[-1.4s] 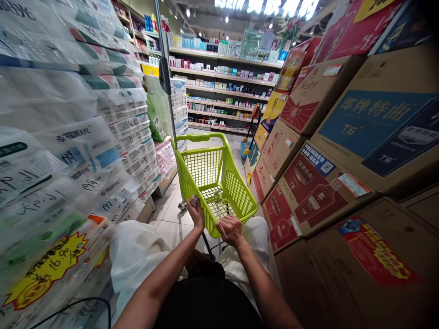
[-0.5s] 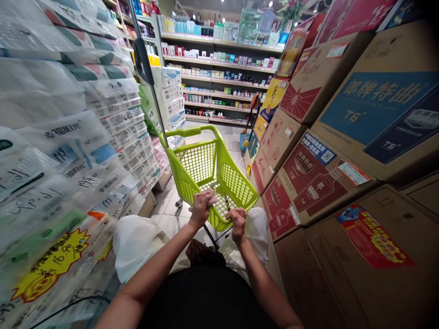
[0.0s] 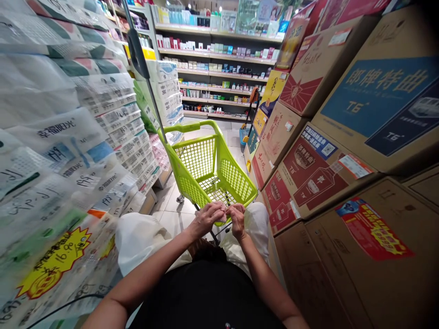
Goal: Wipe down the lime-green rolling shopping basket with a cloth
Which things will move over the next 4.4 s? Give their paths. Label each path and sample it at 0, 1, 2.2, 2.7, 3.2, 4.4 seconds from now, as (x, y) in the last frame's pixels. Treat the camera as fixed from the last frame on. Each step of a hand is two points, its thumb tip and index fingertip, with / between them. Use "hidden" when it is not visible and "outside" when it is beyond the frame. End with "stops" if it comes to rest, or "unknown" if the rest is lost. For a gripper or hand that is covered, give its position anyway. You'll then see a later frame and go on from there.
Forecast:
pink cleaning cloth: (219, 212) (197, 181) (159, 164) (170, 174) (176, 172) (196, 183)
left hand: (214, 210)/(222, 207) (194, 185)/(203, 178) (162, 167)/(160, 160) (166, 168)/(164, 167) (175, 170)/(174, 169) (197, 183)/(197, 181)
right hand: (234, 212)/(225, 218) (226, 201)/(226, 208) (229, 202)/(230, 210) (230, 202)/(231, 210) (231, 202)/(232, 209) (236, 201)/(233, 207)

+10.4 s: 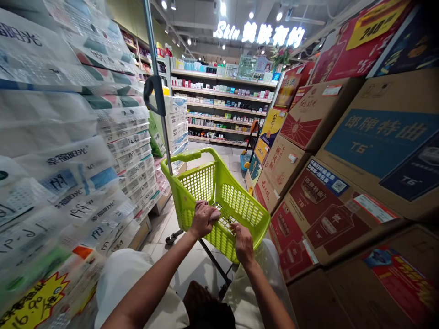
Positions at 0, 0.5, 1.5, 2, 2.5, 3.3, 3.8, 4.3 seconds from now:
pink cleaning cloth: (211, 213) (215, 209) (240, 248) (224, 257) (215, 240) (202, 211) (206, 205) (191, 198)
left hand: (213, 216)/(216, 211) (216, 212)/(216, 212) (247, 260)/(250, 264) (227, 258)/(230, 257) unknown
right hand: (238, 227)/(229, 226) (244, 220)/(232, 223) (260, 218)/(252, 224) (258, 220)/(251, 226) (259, 221)/(252, 227) (236, 228)/(233, 235) (240, 231)/(238, 237) (245, 218)/(244, 226)

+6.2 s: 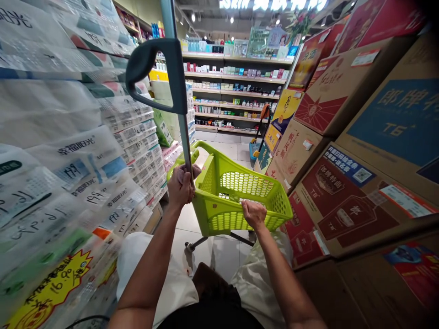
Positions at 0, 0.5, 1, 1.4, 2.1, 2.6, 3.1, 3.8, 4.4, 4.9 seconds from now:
lime-green rolling shopping basket: (233, 194) (238, 193) (237, 194) (236, 194) (246, 195) (247, 197) (246, 197) (246, 196) (246, 196) (249, 193)
pink cleaning cloth: (188, 174) (198, 180) (197, 175) (201, 138) (213, 183) (192, 190) (214, 206) (198, 201) (211, 218) (215, 208)
left hand: (191, 172)/(189, 170) (205, 171)/(206, 171) (207, 169)/(202, 168) (182, 118)/(195, 124) (215, 189)/(209, 171) (194, 202)/(187, 192) (216, 211)/(205, 203) (208, 206)/(192, 202) (211, 219)/(209, 210) (215, 210)/(212, 200)
right hand: (243, 201)/(245, 210) (249, 200)/(250, 209) (249, 200)/(250, 209) (252, 201)/(252, 210) (240, 204)/(237, 204) (241, 204)/(239, 207) (242, 203)/(239, 205) (242, 204)/(239, 206) (246, 202)/(245, 211) (248, 203)/(243, 200)

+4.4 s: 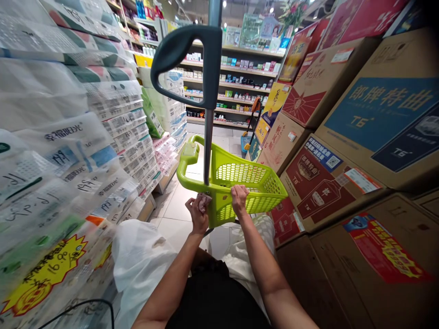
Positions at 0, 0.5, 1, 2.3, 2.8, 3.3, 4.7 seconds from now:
lime-green rolling shopping basket: (235, 183) (237, 180) (237, 179) (222, 178) stops
pink cleaning cloth: (202, 203) (205, 192) (195, 169) (193, 188) (200, 191) (207, 195) (191, 186)
left hand: (202, 204)/(200, 196) (205, 194)/(203, 185) (198, 172)/(196, 171) (195, 190)/(190, 187) unknown
right hand: (234, 188)/(233, 196) (235, 188)/(231, 187) (232, 183)/(226, 192) (251, 188)/(240, 191) (235, 199)/(227, 198) (242, 199)/(234, 200) (245, 199)/(239, 203)

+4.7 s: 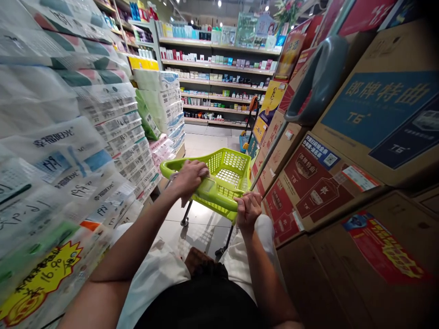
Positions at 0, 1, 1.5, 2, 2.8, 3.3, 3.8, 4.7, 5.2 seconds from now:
lime-green rolling shopping basket: (215, 181) (204, 185) (200, 181) (204, 182) (203, 181) (205, 180) (205, 181) (207, 183) (212, 182)
pink cleaning cloth: (187, 190) (173, 196) (151, 195) (157, 199) (172, 201) (180, 205) (149, 193) (168, 202) (181, 193)
left hand: (200, 178)/(207, 176) (179, 202)/(176, 194) (156, 195)/(147, 196) (164, 197)/(156, 194) (176, 198)/(166, 201) (167, 198)/(158, 200) (160, 193)/(155, 190) (166, 191)/(163, 188) (181, 192)/(181, 188)
right hand: (241, 201)/(235, 206) (240, 197)/(236, 198) (230, 192)/(230, 194) (234, 193)/(234, 195) (234, 192)/(234, 194) (234, 192)/(234, 194) (238, 193)/(236, 195) (253, 189)/(245, 188) (235, 196)/(229, 190)

